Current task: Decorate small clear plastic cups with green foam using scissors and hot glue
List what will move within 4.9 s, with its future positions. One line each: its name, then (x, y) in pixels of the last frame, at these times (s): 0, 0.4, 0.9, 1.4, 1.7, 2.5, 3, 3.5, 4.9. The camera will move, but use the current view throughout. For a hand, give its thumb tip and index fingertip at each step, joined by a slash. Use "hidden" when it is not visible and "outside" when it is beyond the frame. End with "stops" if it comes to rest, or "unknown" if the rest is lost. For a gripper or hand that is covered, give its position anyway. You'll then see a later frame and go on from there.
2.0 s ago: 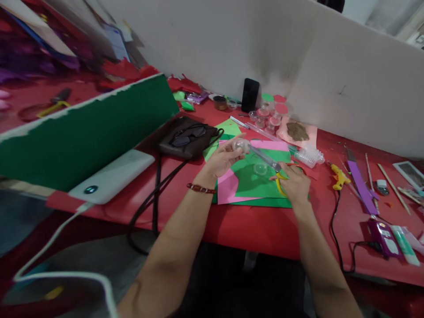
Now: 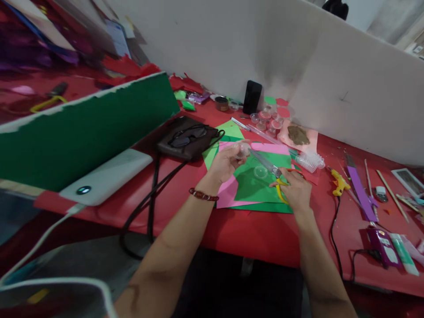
left hand: (242, 145)/(247, 144) (241, 143)/(250, 144) (239, 136)/(253, 148) (239, 134)/(248, 156) (237, 134)/(249, 152) (243, 149)/(240, 134) (248, 153)/(239, 143) (246, 154)/(244, 146) (239, 138)/(240, 153)

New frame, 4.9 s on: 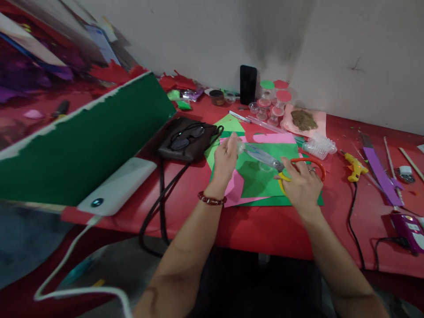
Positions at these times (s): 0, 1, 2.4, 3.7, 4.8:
left hand: (237, 132)/(241, 147) (234, 134)/(238, 153) (238, 139)/(240, 155) (235, 129)/(241, 146) (234, 133)/(241, 134)

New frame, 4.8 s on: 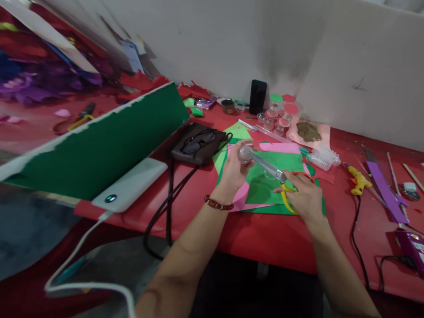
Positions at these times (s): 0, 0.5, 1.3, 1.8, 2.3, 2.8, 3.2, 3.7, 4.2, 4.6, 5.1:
small clear plastic cup: (246, 154) (246, 154) (246, 158) (244, 159) (243, 159) (246, 160) (246, 164) (245, 168) (239, 150) (251, 150) (247, 152)
scissors with yellow and red handles: (281, 177) (280, 178) (286, 175) (285, 175) (286, 175) (286, 176) (287, 177) (286, 178) (289, 175) (292, 172) (287, 174)
left hand: (243, 141)/(250, 142) (242, 144)/(249, 145) (243, 146)/(252, 152) (243, 145)/(251, 153) (242, 145)/(249, 152) (244, 148)/(249, 155) (250, 153)/(254, 160) (252, 157)/(250, 165) (235, 139)/(243, 145) (254, 154)/(252, 139) (256, 155)/(247, 145)
right hand: (280, 180)/(282, 173) (281, 182)/(282, 175) (288, 179)/(289, 170) (287, 179)/(288, 170) (286, 178)/(288, 171) (288, 179)/(288, 172) (288, 179)/(288, 174) (285, 183)/(285, 175) (288, 179)/(288, 173) stops

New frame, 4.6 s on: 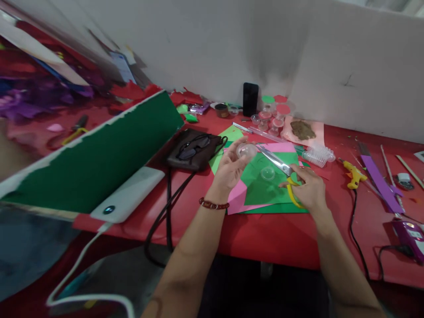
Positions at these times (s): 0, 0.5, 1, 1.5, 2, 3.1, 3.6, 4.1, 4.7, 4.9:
scissors with yellow and red handles: (288, 170) (284, 173) (280, 175) (280, 175) (279, 175) (284, 173) stops
left hand: (249, 156)/(246, 141) (252, 156)/(242, 147) (242, 157)/(238, 148) (243, 159)/(241, 149) (246, 160)/(243, 151) (257, 159)/(249, 148) (258, 162)/(253, 150) (257, 163)/(252, 150) stops

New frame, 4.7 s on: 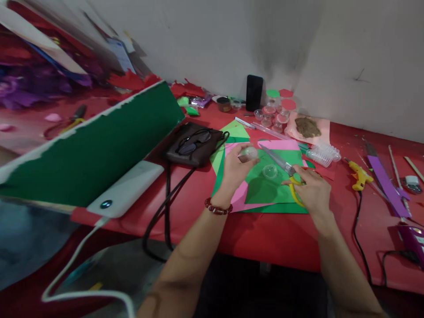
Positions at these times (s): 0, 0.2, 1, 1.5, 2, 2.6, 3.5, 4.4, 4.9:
small clear plastic cup: (249, 155) (248, 154) (246, 153) (248, 154) (253, 154) (257, 161) (266, 162) (274, 169) (268, 165)
scissors with yellow and red handles: (290, 170) (290, 173) (288, 175) (286, 174) (294, 177) (319, 179) (332, 193) (332, 193) (320, 183)
left hand: (259, 160)/(253, 147) (259, 160)/(252, 146) (256, 159)/(252, 147) (259, 158)/(252, 146) (257, 153)/(253, 145) (265, 158)/(258, 155) (262, 153)/(268, 146) (275, 162)/(276, 160) (267, 155)/(267, 155)
right hand: (289, 174)/(291, 168) (291, 175)/(291, 168) (286, 180)/(285, 172) (280, 180)/(281, 173) (292, 188)/(290, 174) (318, 188)/(317, 177) (291, 173)/(287, 165) (276, 169)/(272, 162) (327, 197)/(326, 186)

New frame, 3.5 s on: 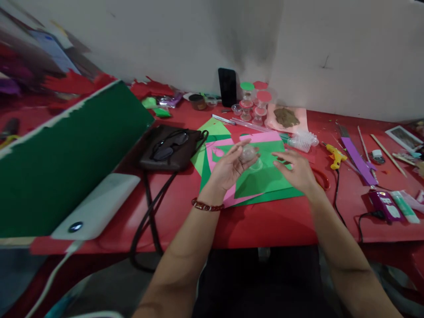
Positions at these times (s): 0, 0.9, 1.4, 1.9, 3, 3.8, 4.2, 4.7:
small clear plastic cup: (249, 155) (257, 160) (251, 158) (248, 153) (250, 157) (252, 159) stops
scissors with yellow and red handles: (311, 174) (311, 174) (302, 168) (309, 171) (292, 185) (293, 186) (296, 186) (298, 187)
left hand: (243, 146)/(249, 139) (257, 154)/(258, 151) (249, 148)/(249, 149) (250, 153)/(243, 147) (252, 159)/(252, 145) (252, 159)/(253, 146) (252, 159)/(253, 146) (252, 158)/(256, 144)
right hand: (274, 162)/(269, 155) (259, 160)/(255, 155) (310, 179)/(308, 169) (315, 187)/(314, 172) (296, 198)/(295, 180) (297, 197)/(295, 180) (302, 198)/(301, 181) (302, 198)/(302, 181)

